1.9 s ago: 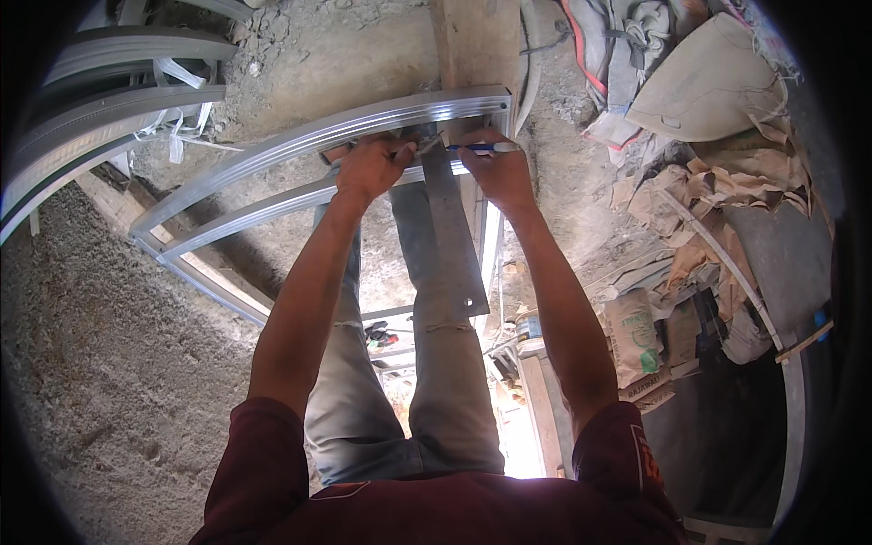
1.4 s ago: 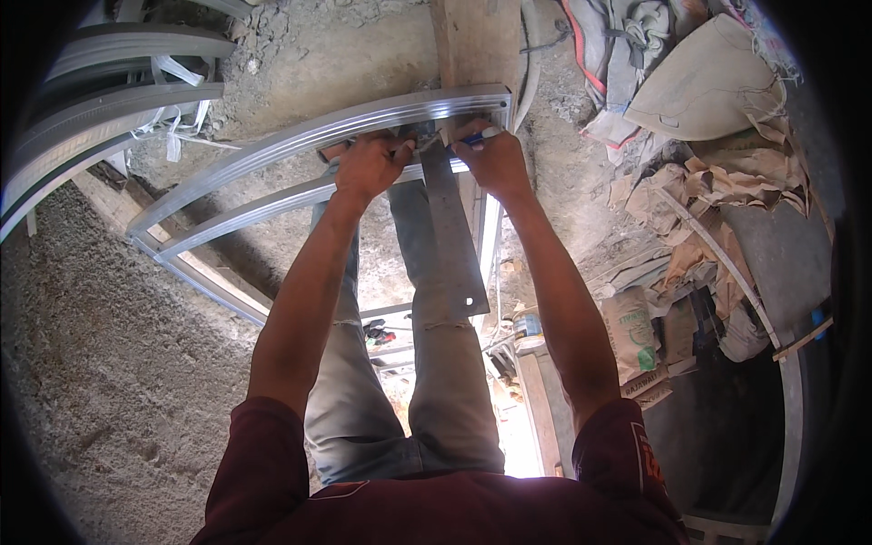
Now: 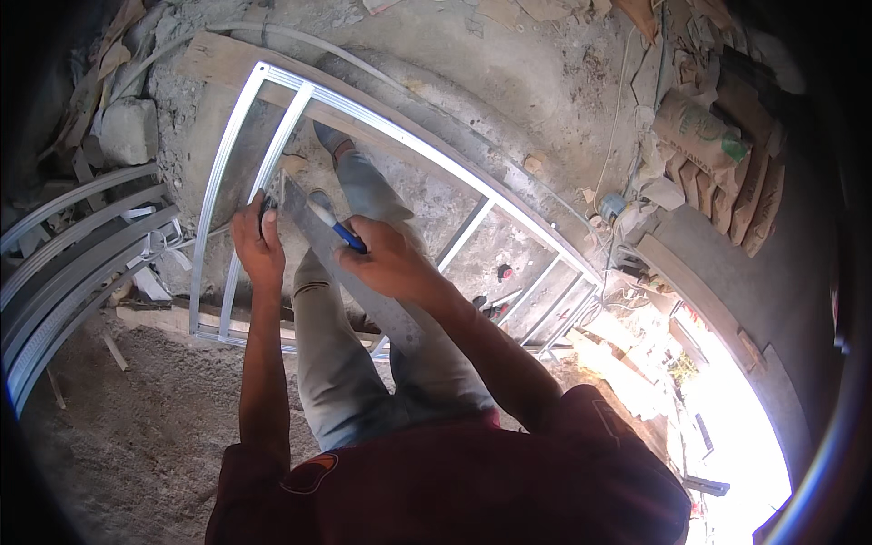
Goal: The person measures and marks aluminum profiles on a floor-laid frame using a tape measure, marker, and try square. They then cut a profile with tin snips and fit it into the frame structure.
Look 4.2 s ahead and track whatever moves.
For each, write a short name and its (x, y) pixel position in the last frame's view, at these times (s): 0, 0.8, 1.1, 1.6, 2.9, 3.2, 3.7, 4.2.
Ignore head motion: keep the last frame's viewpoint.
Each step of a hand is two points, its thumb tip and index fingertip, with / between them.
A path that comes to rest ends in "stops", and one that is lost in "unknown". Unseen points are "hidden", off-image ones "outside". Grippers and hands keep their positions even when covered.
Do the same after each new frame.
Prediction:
steel try square: (341, 259) (479, 269) (482, 242) (493, 240) (499, 238) stops
blue marker pen: (343, 233) (499, 272) (496, 238) (508, 233) (520, 210) (497, 198) (479, 200) (479, 193)
left hand: (270, 210)/(258, 193) (442, 238)/(436, 232) (446, 219)/(442, 213) (466, 227)/(456, 214) (470, 234)/(457, 212) stops
right hand: (339, 248)/(352, 241) (498, 286)/(496, 284) (494, 251)/(490, 252) (506, 248)/(499, 245) (510, 218)/(509, 227) (485, 199)/(486, 203) (474, 205)/(475, 201) (472, 204)/(476, 201)

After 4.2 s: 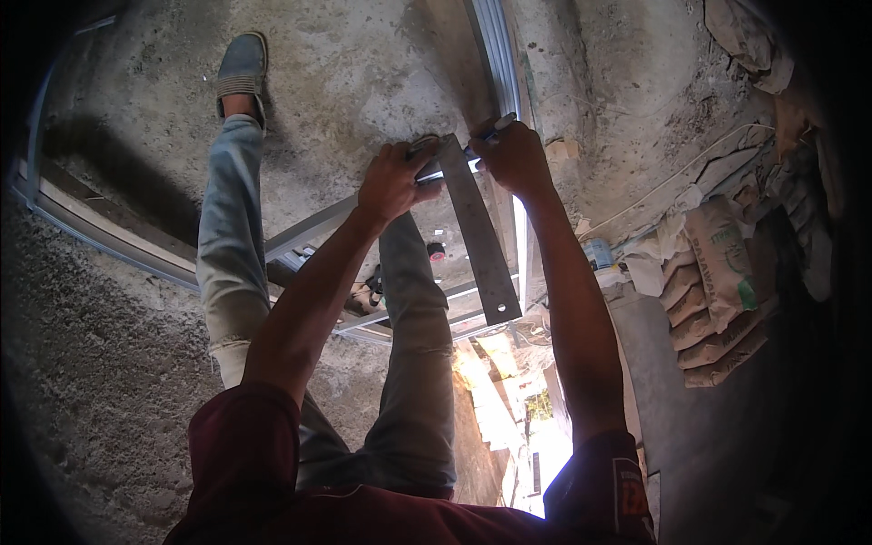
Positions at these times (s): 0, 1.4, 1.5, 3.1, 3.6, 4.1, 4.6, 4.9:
steel try square: (477, 222) (454, 381) (456, 382) (487, 347) (498, 302) stops
blue marker pen: (492, 132) (476, 406) (480, 403) (505, 368) (517, 313) stops
left hand: (435, 192)/(437, 144) (442, 335)/(455, 308) (443, 341)/(452, 315) (469, 309)/(467, 294) (480, 277)/(476, 261) (482, 285)/(482, 264) stops
right hand: (469, 142)/(477, 142) (472, 422)/(465, 410) (476, 419)/(467, 408) (497, 374)/(489, 374) (507, 322)/(499, 316) stops

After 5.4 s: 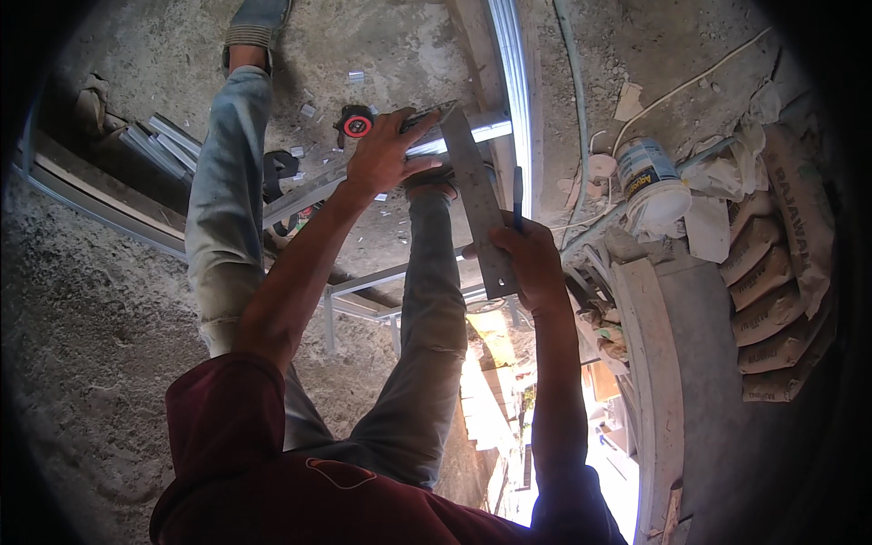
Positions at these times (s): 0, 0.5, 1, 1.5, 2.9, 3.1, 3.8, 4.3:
steel try square: (476, 193) (476, 193) (481, 195) (488, 196) (471, 337) (482, 307) (496, 272) (500, 274)
blue marker pen: (518, 203) (517, 201) (569, 142) (497, 112) (487, 364) (498, 332) (514, 282) (520, 285)
left hand: (436, 165)/(437, 113) (437, 163)/(438, 114) (436, 161)/(437, 116) (437, 163)/(440, 117) (460, 263)/(485, 228) (470, 261)/(477, 233) (475, 253)/(480, 220) (480, 252)/(484, 221)
right hand: (497, 232)/(477, 224) (496, 230)/(476, 224) (545, 129)/(527, 144) (476, 115)/(478, 107) (481, 374)/(474, 372) (495, 334)/(490, 336) (509, 295)/(505, 288) (513, 295)/(507, 287)

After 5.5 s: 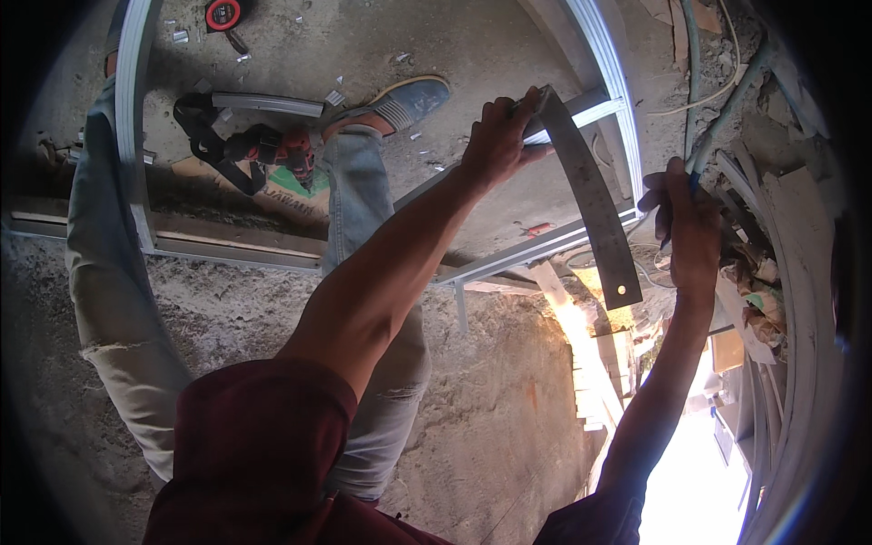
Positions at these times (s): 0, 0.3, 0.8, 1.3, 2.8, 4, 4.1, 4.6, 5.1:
steel try square: (590, 187) (598, 191) (597, 190) (602, 193) (468, 176) stops
blue marker pen: (695, 177) (636, 117) (604, 106) (586, 98) (453, 234) (441, 171) stops
red and black tape measure: (223, 14) (223, 14) (223, 14) hidden (241, 22) (461, 108) stops
left hand: (541, 152)/(531, 94) (546, 153)/(532, 94) (547, 153)/(532, 94) (546, 154)/(536, 94) (248, 39)/outside (391, 77)/(432, 62) (362, 65)/(403, 49) unknown
right hand: (669, 162)/(644, 183) (619, 96)/(605, 108) (578, 110)/(571, 99) (576, 101)/(577, 99) (446, 230)/(440, 236) (334, 286)/(328, 266) (293, 300)/(282, 280) unknown

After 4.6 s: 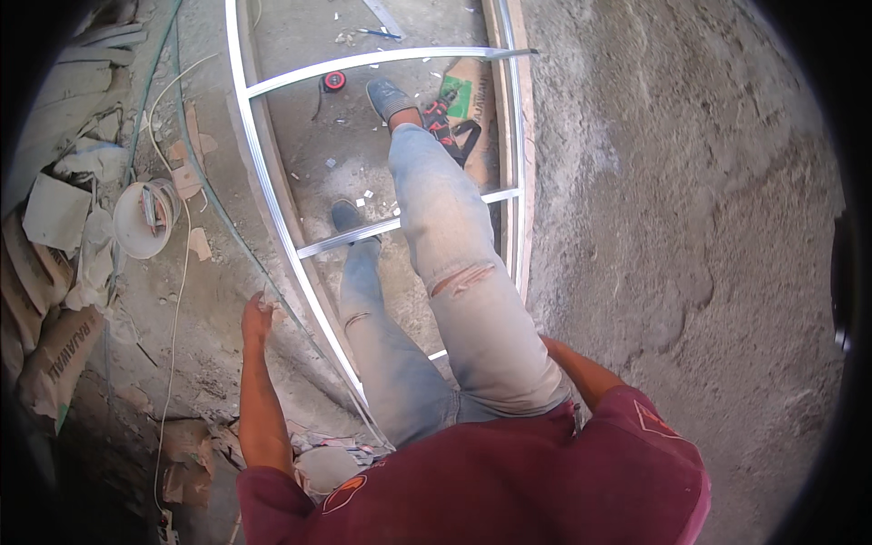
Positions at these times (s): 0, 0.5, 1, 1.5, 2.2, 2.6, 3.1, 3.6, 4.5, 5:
red-handled tin snips: hidden hidden hidden outside outside outside outside outside hidden (345, 144)
left hand: (270, 302)/(262, 287) (318, 278)/(308, 265) (356, 280)/(348, 269) (385, 310)/(372, 301) (302, 317)/(290, 309) (304, 152)/(288, 145) (311, 26)/(295, 17) outside outside (338, 193)/(320, 183)
right hand: (508, 338)/(506, 342) (582, 266)/(579, 266) (503, 399)/(501, 396) (532, 371)/(533, 372) (563, 191)/(555, 185) (449, 11)/(444, 14) outside outside unknown

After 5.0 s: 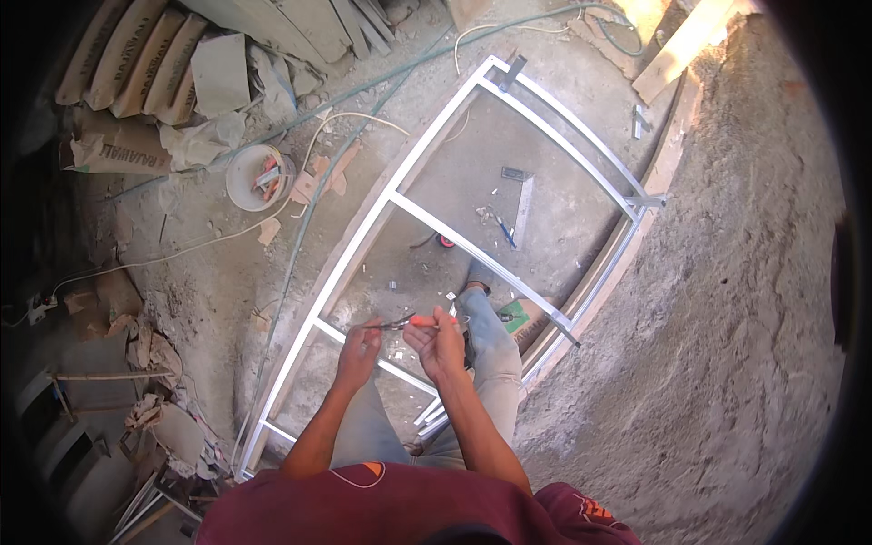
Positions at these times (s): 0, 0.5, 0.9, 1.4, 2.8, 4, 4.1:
red-handled tin snips: (405, 322) (284, 453) (328, 489) (355, 528) (410, 415) (450, 433) (450, 433)
short aluminum profile piece: (446, 331) (446, 331) (446, 331) (446, 331) (440, 326) (474, 414) (474, 414)
left hand: (376, 339)/(372, 321) (259, 454)/(259, 441) (314, 496)/(317, 484) (299, 518)/(309, 510) (448, 331)/(431, 324) (480, 418)/(480, 407) (479, 418)/(480, 407)
right hand: (434, 305)/(427, 310) (295, 485)/(316, 484) (315, 521)/(319, 488) (351, 535)/(357, 531) (404, 417)/(404, 415) (436, 427)/(443, 417) (436, 427)/(444, 417)

